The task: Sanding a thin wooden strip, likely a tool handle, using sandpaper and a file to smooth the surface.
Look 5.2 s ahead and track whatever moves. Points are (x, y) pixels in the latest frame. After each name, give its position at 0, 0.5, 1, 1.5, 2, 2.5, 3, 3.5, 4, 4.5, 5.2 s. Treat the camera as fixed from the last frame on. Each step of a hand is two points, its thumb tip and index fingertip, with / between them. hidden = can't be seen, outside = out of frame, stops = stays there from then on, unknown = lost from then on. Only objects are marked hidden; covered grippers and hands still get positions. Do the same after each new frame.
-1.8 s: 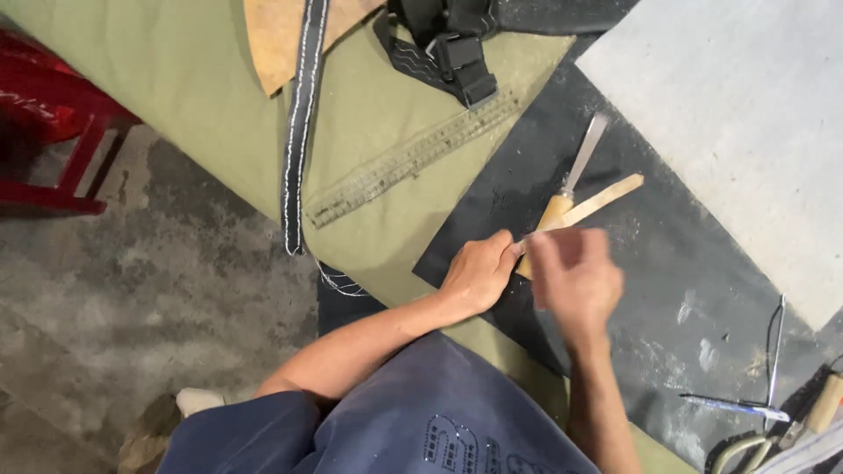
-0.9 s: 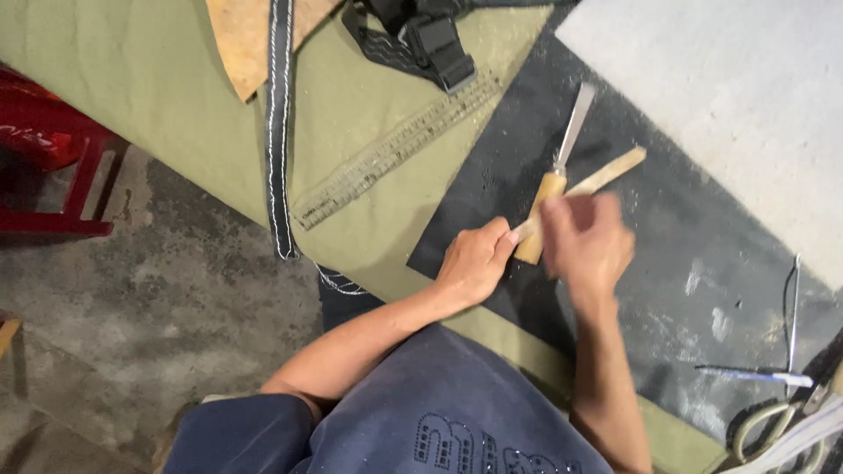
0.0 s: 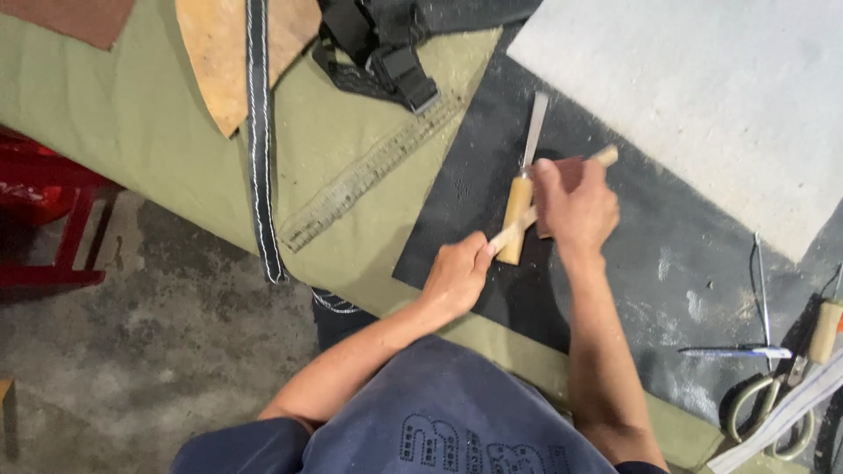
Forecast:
thin pale wooden strip: (516, 229) (516, 213) (533, 186) (517, 220) (521, 207) (516, 217) (526, 206) (518, 214) (529, 208) (521, 213) (520, 212)
reddish-brown folded sandpaper: (564, 182) (570, 175) (526, 217) (560, 199) (539, 220) (572, 213) (539, 223) (586, 206) (544, 218) (553, 225) (539, 228)
right hand: (543, 164)/(575, 179) (543, 163)/(575, 176) (511, 200)/(541, 207) (530, 191)/(568, 196) (521, 213)/(555, 213) (536, 208)/(577, 209) (513, 219)/(548, 213) (545, 202)/(581, 205) (514, 219)/(556, 217) (528, 217)/(560, 220) (512, 222)/(552, 224)

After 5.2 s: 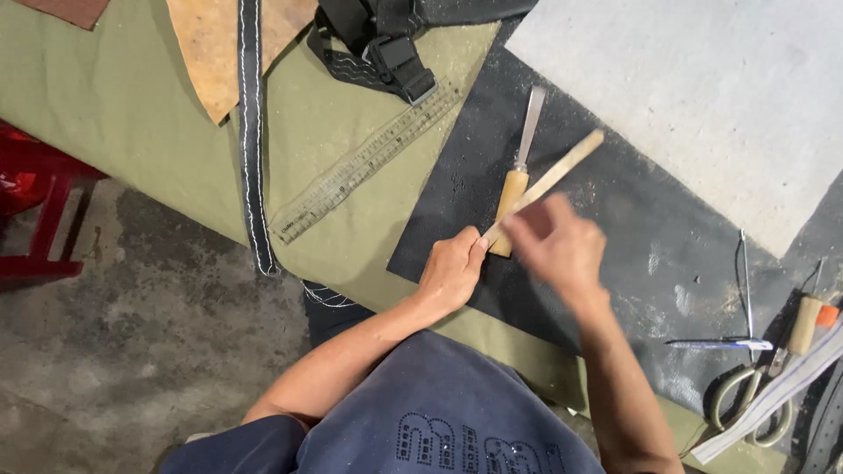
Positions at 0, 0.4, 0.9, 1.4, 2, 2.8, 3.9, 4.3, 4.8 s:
thin pale wooden strip: (516, 208) (512, 219) (521, 204) (523, 196) (505, 220) (535, 189) (507, 237) (498, 233) (507, 240)
reddish-brown folded sandpaper: (535, 224) (561, 201) (522, 229) (561, 220) (545, 193) (534, 216) (587, 221) (589, 224) (547, 243)
left hand: (480, 240)/(476, 257) (480, 240)/(477, 257) (479, 237)/(476, 255) (491, 220)/(488, 241) (486, 233)/(482, 254) (485, 239)/(481, 257) (493, 244)/(491, 247) (489, 240)/(484, 243) (497, 246)/(501, 246)
right hand: (509, 218)/(548, 220) (530, 199)/(566, 204) (506, 219)/(537, 216) (561, 188)/(569, 200) (522, 172)/(553, 187) (504, 201)/(538, 215) (568, 194)/(592, 212) (570, 202)/(599, 204) (536, 235)/(547, 216)

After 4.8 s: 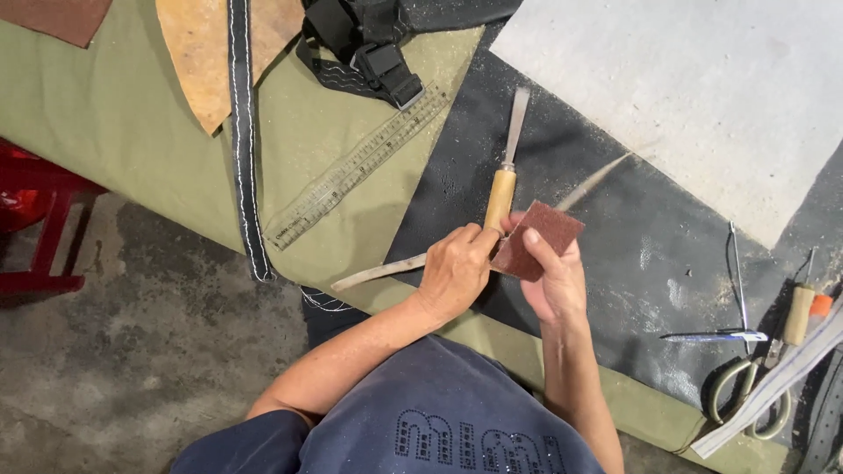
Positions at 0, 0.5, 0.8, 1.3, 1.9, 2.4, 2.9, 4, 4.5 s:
thin pale wooden strip: (498, 240) (482, 227) (505, 234) (504, 241) (514, 230) (505, 263) (502, 228) (509, 255) (496, 237)
reddish-brown folded sandpaper: (537, 241) (720, 230) (564, 252) (534, 252) (548, 258) (607, 199) (537, 256) (642, 182) (614, 238)
left hand: (488, 246)/(492, 246) (463, 234)/(464, 238) (487, 239)/(489, 225) (494, 245)/(490, 258) (487, 241)/(485, 260) (469, 269)/(466, 283) (471, 249)/(473, 266) (464, 278)/(467, 292) (454, 275)/(462, 286)
right hand: (526, 234)/(537, 215) (714, 211)/(741, 201) (567, 244)/(565, 229) (524, 240)/(543, 231) (541, 252)/(544, 237) (600, 188)/(613, 186) (529, 249)/(536, 254) (638, 168)/(639, 178) (612, 235)/(599, 220)

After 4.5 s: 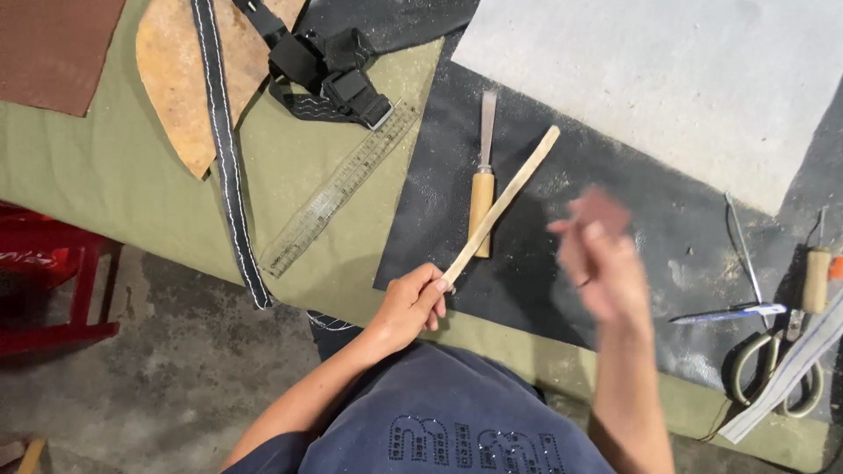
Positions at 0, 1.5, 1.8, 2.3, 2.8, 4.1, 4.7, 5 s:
thin pale wooden strip: (477, 240) (510, 281) (453, 287) (530, 272) (488, 288) (489, 236) (498, 257) (493, 259)
reddish-brown folded sandpaper: (593, 226) (566, 251) (723, 211) (504, 311) (622, 209) (734, 176) (540, 238) (669, 181)
left hand: (440, 282)/(450, 292) (479, 296)/(477, 308) (420, 317)/(417, 334) (467, 311)/(468, 326) (444, 309)/(449, 322) (453, 267)/(456, 283) (472, 270)/(475, 284) (447, 277)/(452, 292)
right hand: (589, 224)/(577, 210) (557, 239)/(562, 242) (702, 195)/(709, 198) (490, 308)/(493, 301) (612, 198)/(615, 203) (717, 173)/(714, 170) (529, 232)/(529, 229) (663, 174)/(664, 173)

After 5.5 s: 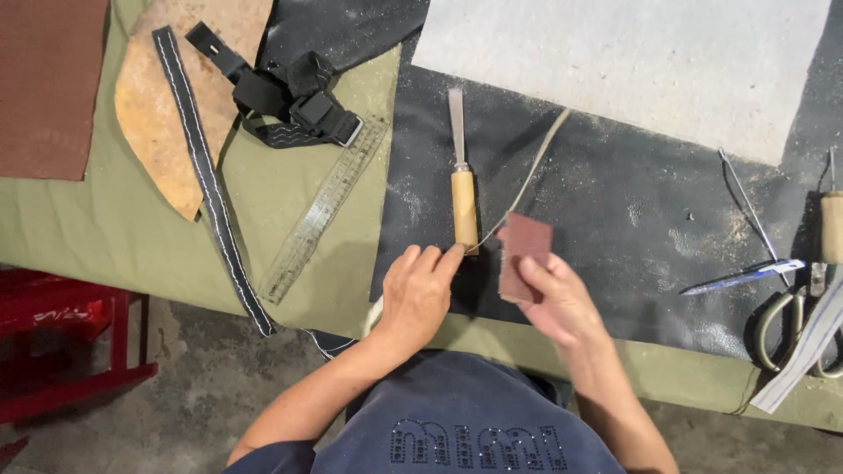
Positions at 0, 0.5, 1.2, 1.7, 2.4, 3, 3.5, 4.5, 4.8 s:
thin pale wooden strip: (485, 237) (481, 271) (521, 217) (480, 215) (465, 237) (464, 234) (465, 234) (469, 233) (491, 194)
reddish-brown folded sandpaper: (524, 258) (514, 249) (505, 259) (584, 208) (493, 220) (490, 207) (491, 207) (496, 214) (485, 242)
left hand: (453, 259)/(460, 252) (468, 289)/(472, 278) (468, 286)/(475, 283) (453, 246)/(455, 263) (449, 244)/(454, 261) (449, 245)/(456, 261) stops
right hand: (523, 256)/(516, 244) (501, 254)/(498, 230) (495, 256)/(496, 244) (578, 201)/(580, 203) (483, 218)/(492, 214) (476, 214)/(490, 215) (475, 212)/(485, 210) (485, 218)/(495, 216) (484, 226)/(494, 225)

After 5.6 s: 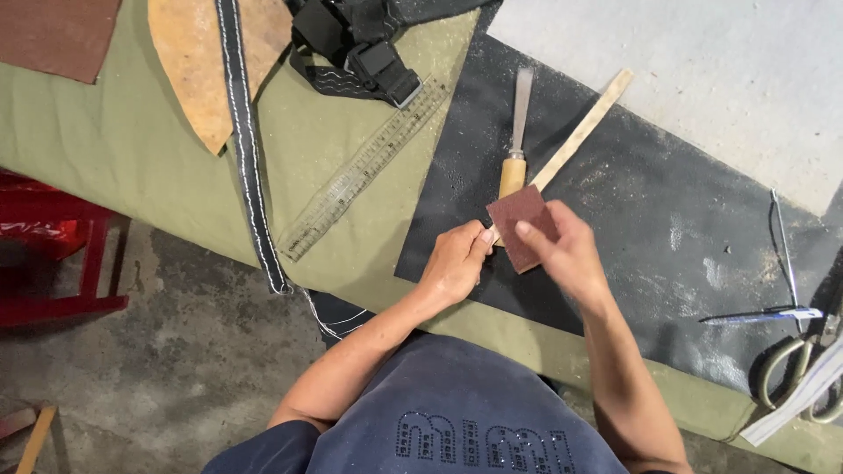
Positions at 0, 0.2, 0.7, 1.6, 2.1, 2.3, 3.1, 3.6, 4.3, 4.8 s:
thin pale wooden strip: (541, 180) (546, 173) (556, 165) (545, 183) (537, 193) (558, 166) (559, 166) (554, 167) (560, 161) (545, 173)
reddish-brown folded sandpaper: (524, 228) (537, 221) (541, 212) (518, 232) (581, 196) (552, 209) (566, 210) (516, 235) (534, 205) (578, 173)
right hand: (525, 215)/(534, 215) (537, 207)/(543, 211) (536, 209)/(543, 211) (522, 210)/(528, 211) (571, 189)/(576, 192) (550, 204)/(558, 204) (559, 204)/(565, 205) (516, 224)/(525, 229) (526, 203)/(533, 204) (564, 175)/(576, 178)

